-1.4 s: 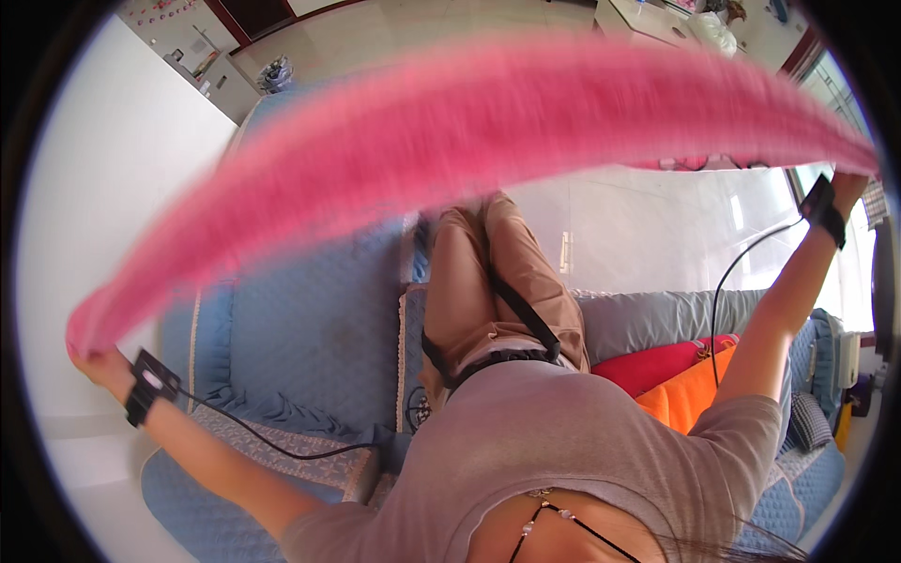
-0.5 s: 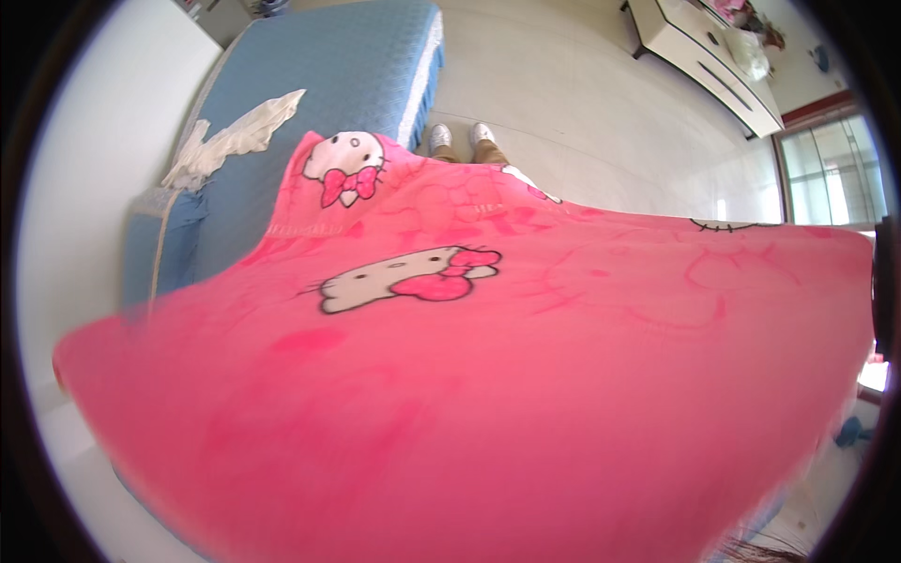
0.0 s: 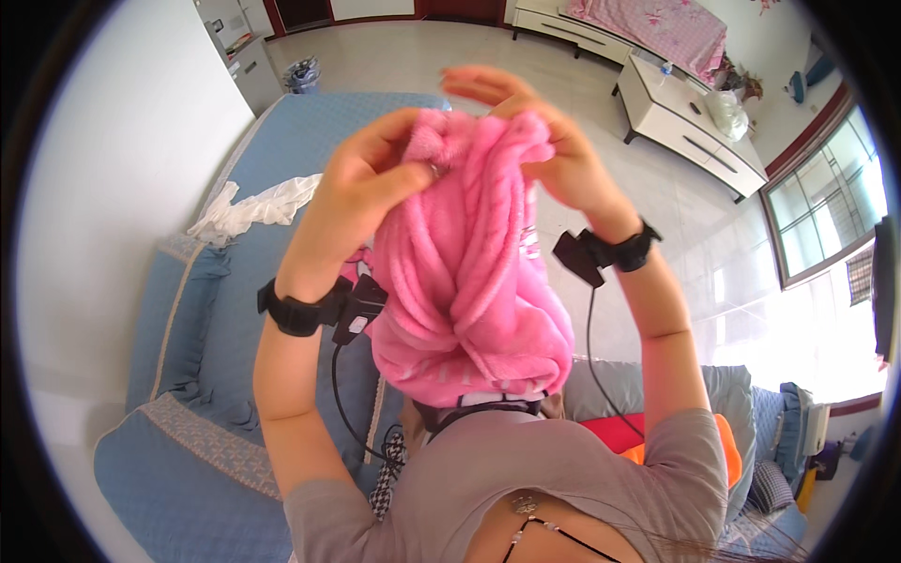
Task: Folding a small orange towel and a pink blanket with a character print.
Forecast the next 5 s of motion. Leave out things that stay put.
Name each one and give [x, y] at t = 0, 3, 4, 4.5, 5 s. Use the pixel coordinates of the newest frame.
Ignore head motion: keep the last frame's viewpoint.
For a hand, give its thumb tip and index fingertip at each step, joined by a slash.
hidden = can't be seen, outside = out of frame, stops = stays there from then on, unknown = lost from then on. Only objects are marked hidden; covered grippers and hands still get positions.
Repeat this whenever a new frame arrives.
pink Hello Kitty blanket: [472, 267] [570, 180] [568, 157] [459, 262] [324, 9]
left hand: [421, 154]/[438, 118] [451, 147]/[424, 158] [196, 133]/[197, 151] [347, 203]/[340, 208] unknown

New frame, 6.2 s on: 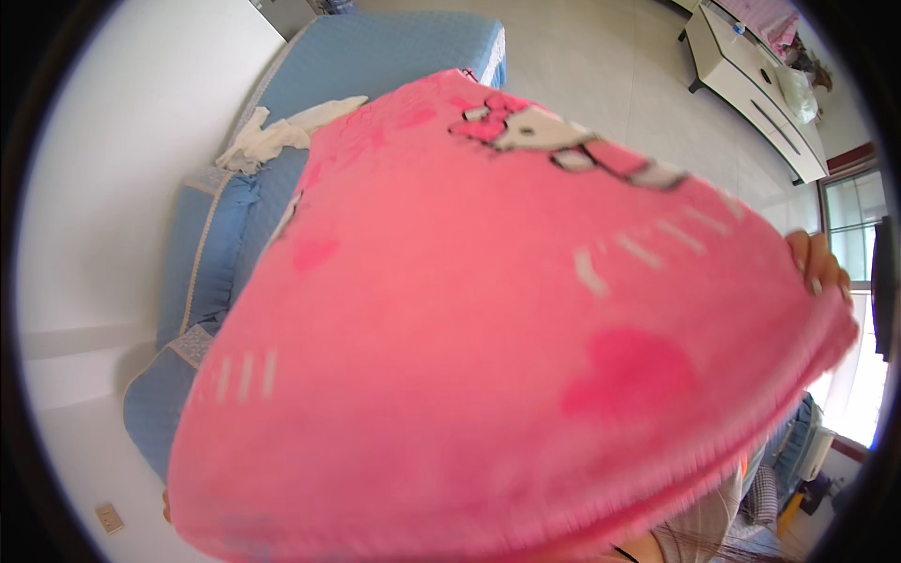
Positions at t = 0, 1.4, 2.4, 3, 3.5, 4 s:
pink Hello Kitty blanket: [465, 310] [440, 215] [346, 117] [384, 255] stops
left hand: [202, 460]/[195, 432] [369, 276]/[366, 286] [223, 204]/[227, 192] [375, 368]/[371, 375] [336, 230]/[316, 225] [356, 221]/[334, 202]
right hand: [817, 252]/[814, 247] [551, 204]/[544, 209] [463, 33]/[449, 35] [534, 216]/[533, 207] [582, 247]/[579, 246] [606, 302]/[604, 303]

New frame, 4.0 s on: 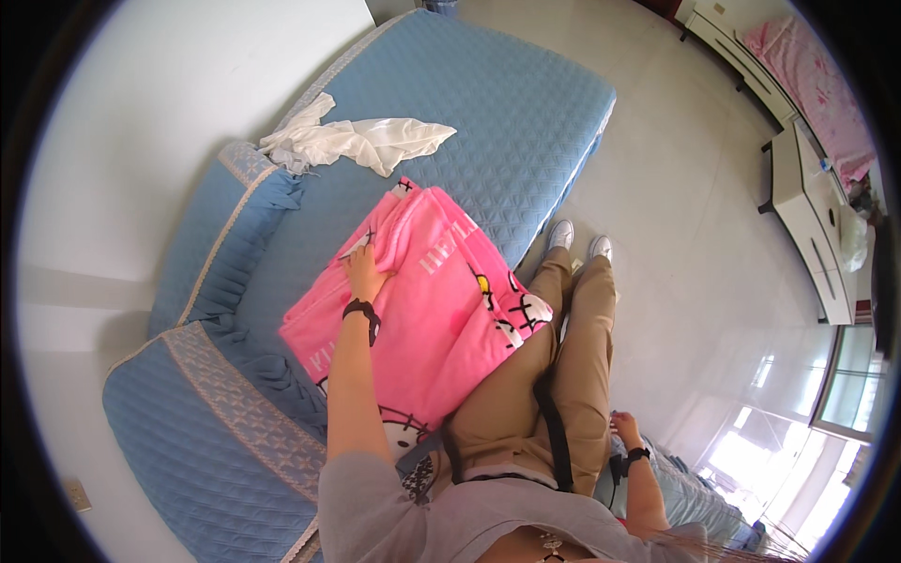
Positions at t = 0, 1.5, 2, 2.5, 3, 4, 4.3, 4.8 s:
pink Hello Kitty blanket: [418, 307] [390, 311] [413, 305] [391, 307] [311, 350] [404, 312] [397, 311] [407, 307]
left hand: [396, 270]/[377, 242] [350, 315]/[343, 295] [341, 376]/[347, 372] [376, 406]/[386, 405] [305, 424]/[305, 414] [364, 366]/[342, 363] [364, 389]/[345, 391] [366, 402]/[349, 399]
right hand: [617, 418]/[614, 417] [616, 376]/[616, 372] [534, 310]/[528, 306] [495, 290]/[499, 289] [383, 459]/[357, 449] [542, 321]/[558, 308] [507, 311]/[550, 281] [501, 295]/[545, 261]

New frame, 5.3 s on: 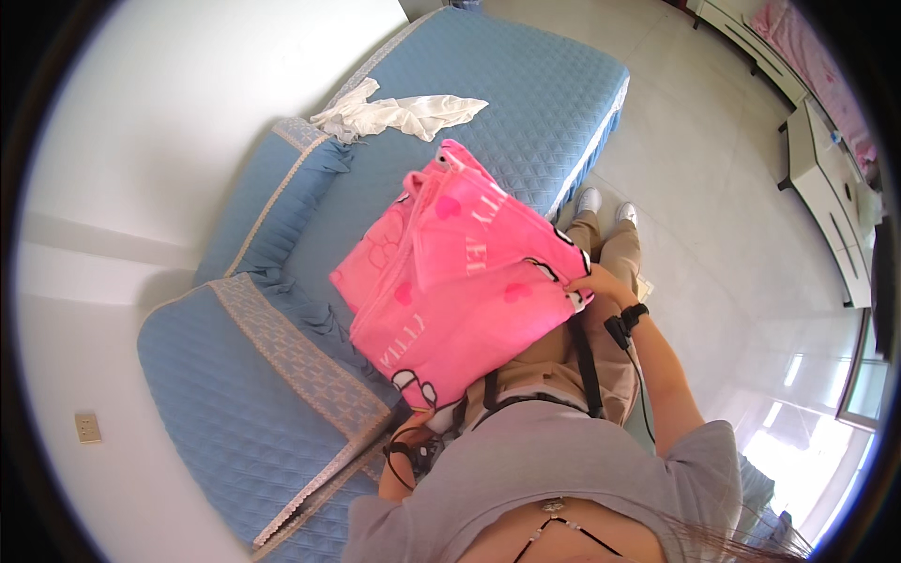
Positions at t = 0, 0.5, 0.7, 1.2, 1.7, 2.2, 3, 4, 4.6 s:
left hand: [429, 408]/[432, 410] [381, 347]/[395, 341] [378, 368]/[391, 363] [401, 380]/[413, 381] [440, 291]/[428, 298] [448, 300]/[433, 299] [442, 341]/[440, 332] [445, 323]/[446, 331] [416, 326]/[430, 328]
right hand: [571, 283]/[569, 269] [537, 265]/[538, 231] [551, 283]/[535, 260] [535, 289]/[545, 256] [528, 281]/[525, 255] [483, 242]/[509, 235] [471, 345]/[462, 345] [446, 305]/[440, 299] [428, 328]/[424, 324]

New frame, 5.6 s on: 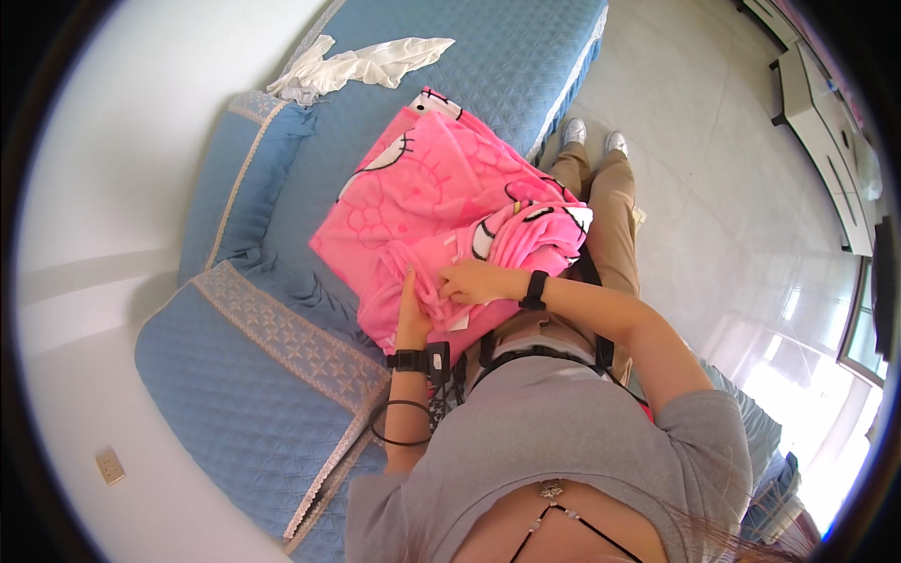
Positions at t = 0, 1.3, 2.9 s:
pink Hello Kitty blanket: [439, 225] [465, 221] [500, 227]
left hand: [420, 270]/[436, 271] [426, 120]/[423, 118] [472, 252]/[491, 235]
right hand: [461, 295]/[453, 289] [525, 338]/[508, 312] [659, 322]/[633, 310]

